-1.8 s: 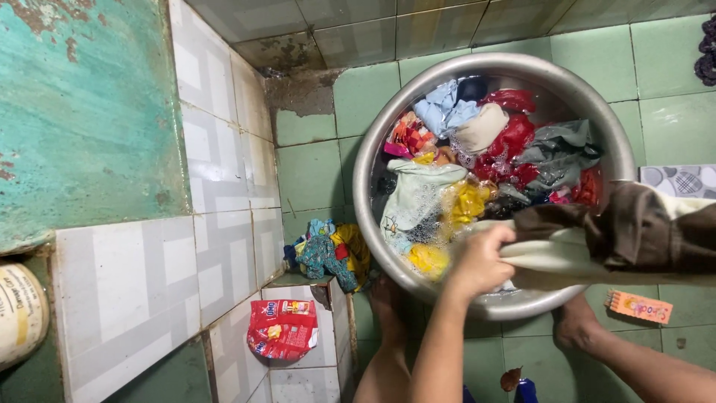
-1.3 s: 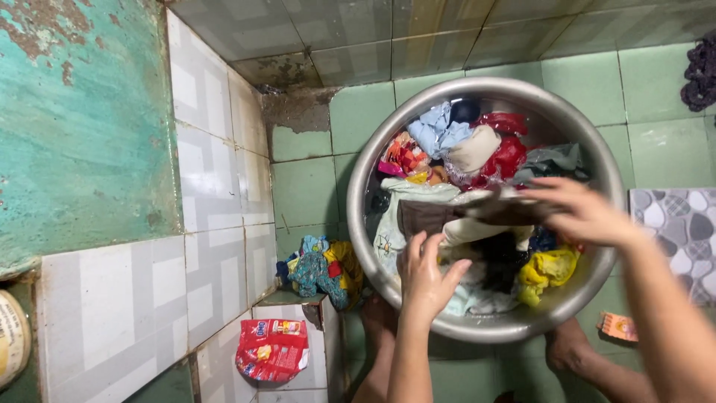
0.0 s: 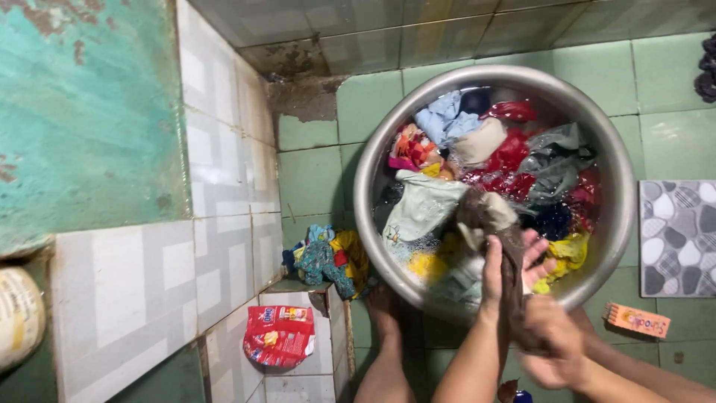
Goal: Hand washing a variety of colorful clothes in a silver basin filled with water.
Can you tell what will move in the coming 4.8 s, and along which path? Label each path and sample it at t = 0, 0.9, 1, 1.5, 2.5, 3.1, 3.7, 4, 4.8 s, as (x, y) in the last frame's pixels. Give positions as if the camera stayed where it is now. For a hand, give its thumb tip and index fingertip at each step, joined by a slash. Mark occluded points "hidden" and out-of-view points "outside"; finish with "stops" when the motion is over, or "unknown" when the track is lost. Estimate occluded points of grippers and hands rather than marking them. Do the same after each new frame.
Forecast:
brown and cream garment: (503, 252) (507, 252) (521, 264) (529, 256) (536, 270) (523, 271) (317, 245) (332, 247) (332, 247)
left hand: (492, 245)/(528, 242) (519, 263)/(555, 244) (503, 261)/(556, 241) (563, 270)/(580, 240) (455, 260)/(485, 219) (487, 242)/(494, 250) (326, 256)/(325, 260) (354, 260)/(351, 268) (437, 271)/(426, 255)
right hand: (538, 322)/(547, 317) (569, 264)/(564, 261) (590, 270)/(580, 274) (555, 298)/(600, 241) (531, 359)/(544, 297) (523, 278)/(531, 276) (559, 216)/(549, 213) (514, 244)/(512, 235) (515, 266)/(514, 252)

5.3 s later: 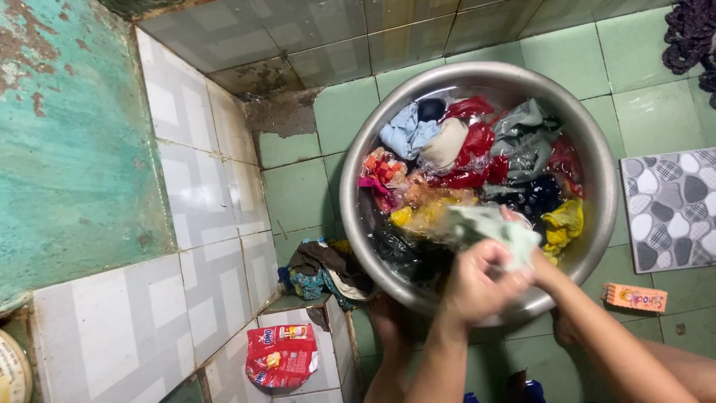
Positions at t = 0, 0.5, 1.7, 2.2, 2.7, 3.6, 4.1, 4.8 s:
pale mint green garment: (492, 233) (525, 249) (487, 222) (500, 186) (482, 215) (538, 289) (495, 266) (356, 230)
left hand: (518, 269)/(509, 262) (472, 233)/(480, 217) (471, 229)/(445, 211) (452, 240)/(440, 231) (457, 247)/(447, 239) (420, 236)/(448, 211) (468, 252)/(484, 232) (358, 242)/(357, 240)
right hand: (510, 242)/(503, 233) (521, 267)/(525, 218) (534, 203)/(536, 204) (487, 235)/(487, 225) (479, 248)/(473, 230) (604, 261)/(571, 243) (474, 308)/(484, 274) (506, 226)/(504, 212)

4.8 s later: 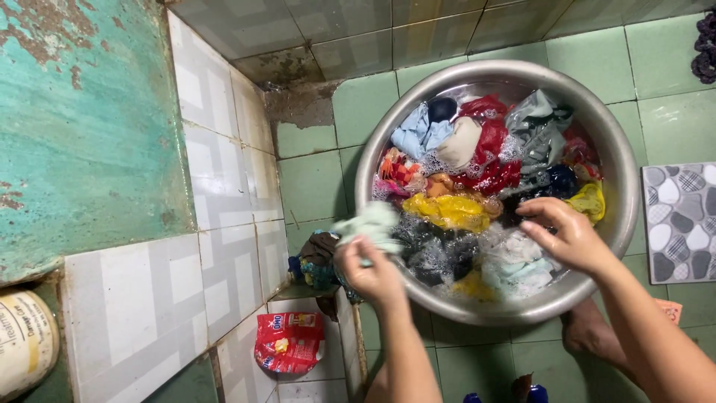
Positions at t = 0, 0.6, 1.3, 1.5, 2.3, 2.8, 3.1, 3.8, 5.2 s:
pale mint green garment: (370, 227) (343, 273) stops
small yellow cloth: (447, 210) (447, 210) (483, 223) (482, 230) (491, 246) (507, 272) (524, 254) (496, 201) (455, 248)
left hand: (370, 240)/(370, 237) (370, 253)/(365, 253) (435, 238)/(439, 234) (432, 231)/(435, 224) (477, 246)/(500, 218) (449, 241)/(493, 223) (470, 240)/(515, 233) (430, 229)/(426, 222) (443, 246)/(442, 239)
right hand: (522, 231)/(520, 216) (470, 215)/(467, 191) (502, 226)/(496, 223) (527, 236)/(519, 233) (482, 267)/(479, 240) (479, 295)/(473, 279) (504, 252)/(500, 257) (559, 194)/(564, 188) (501, 246)/(506, 234)

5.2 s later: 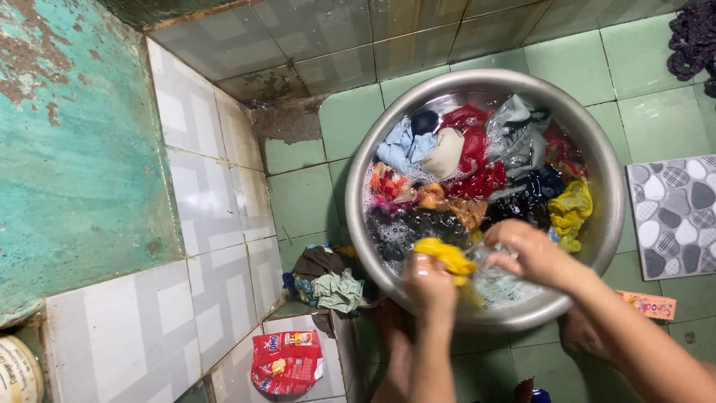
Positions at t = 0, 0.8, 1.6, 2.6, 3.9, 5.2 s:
small yellow cloth: (445, 259) (348, 269) hidden hidden hidden hidden
dark red garment: (474, 166) (470, 185) (573, 300) (519, 289) (381, 282) (325, 283)
orange garment: (450, 205) (450, 205) (450, 205) (450, 205) (450, 205) (545, 320)
left hand: (435, 256)/(434, 248) (409, 259)/(393, 245) (437, 236)/(453, 217) (484, 251)/(501, 265) (388, 283)/(370, 261) (418, 253)/(437, 231)
right hand: (491, 254)/(496, 242) (461, 235)/(479, 206) (617, 286)/(597, 263) (510, 282)/(523, 281) (493, 238)/(485, 216) (696, 306)/(672, 326)

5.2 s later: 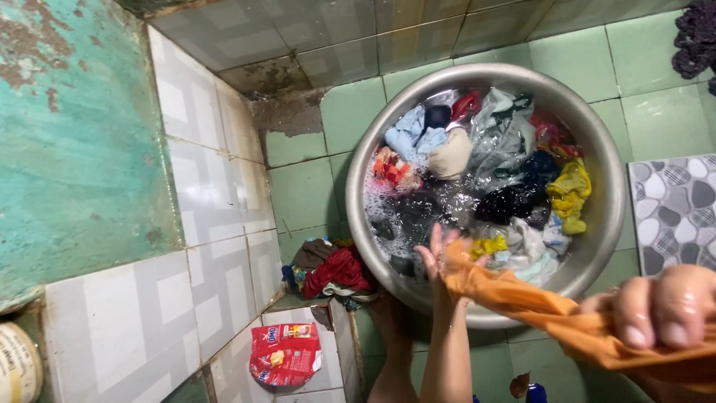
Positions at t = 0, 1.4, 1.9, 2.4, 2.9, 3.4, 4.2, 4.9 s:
orange garment: (543, 310) (485, 250) (335, 261) (346, 276) stops
black garment: (512, 206) (512, 206) (512, 206) (512, 206) (548, 235) (499, 200) (498, 218) (497, 249)
grey-white garment with blue cuff: (524, 242) (524, 242) (524, 242) (524, 242) (524, 242) (524, 242) (528, 231) (493, 259)
left hand: (417, 247)/(436, 225) (466, 244)/(482, 249) (345, 266)/(320, 270) (380, 253)/(361, 248) (463, 236)/(456, 225) (448, 236)/(442, 224) (450, 232)/(452, 225) (436, 248)/(474, 213)
right hand: (693, 296)/(669, 316) (502, 253)/(503, 259) (521, 199)/(521, 193) (489, 258)/(488, 237) (589, 240)/(566, 220) (510, 223)/(519, 209) (566, 215)/(561, 219) (599, 279)/(575, 262)

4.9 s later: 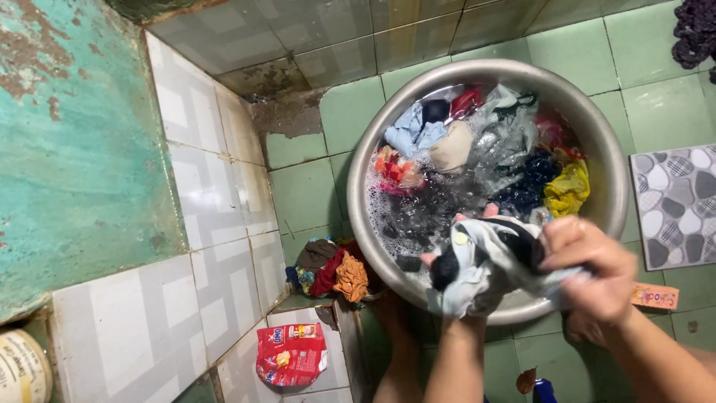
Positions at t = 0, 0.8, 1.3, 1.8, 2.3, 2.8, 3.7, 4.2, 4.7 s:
black garment: (492, 249) (487, 237) (480, 183) (480, 183) (469, 214) (533, 274) (553, 310) hidden (492, 243)
grey-white garment with blue cuff: (492, 257) (496, 237) (493, 202) (440, 218) (435, 222) (496, 259) (557, 276) (509, 262) (466, 250)
pale blue-green garment: (516, 271) (516, 271) (516, 271) (535, 264) (547, 256) (532, 297) (569, 283) (508, 272) (477, 254)
left hand: (436, 247)/(473, 212) (473, 235)/(479, 228) (431, 244)/(414, 226) (446, 255)/(432, 244) (504, 254)/(466, 215) (549, 287)/(514, 260) (432, 241)/(475, 207) (482, 249)/(503, 234) (458, 246)/(449, 241)
right hand: (599, 275)/(575, 259) (525, 243)/(517, 229) (582, 179)/(578, 178) (495, 273)/(495, 261) (592, 248)/(580, 237) (557, 224)/(517, 236) (616, 276)/(577, 206) (488, 308)/(491, 277) (502, 284)/(503, 240)

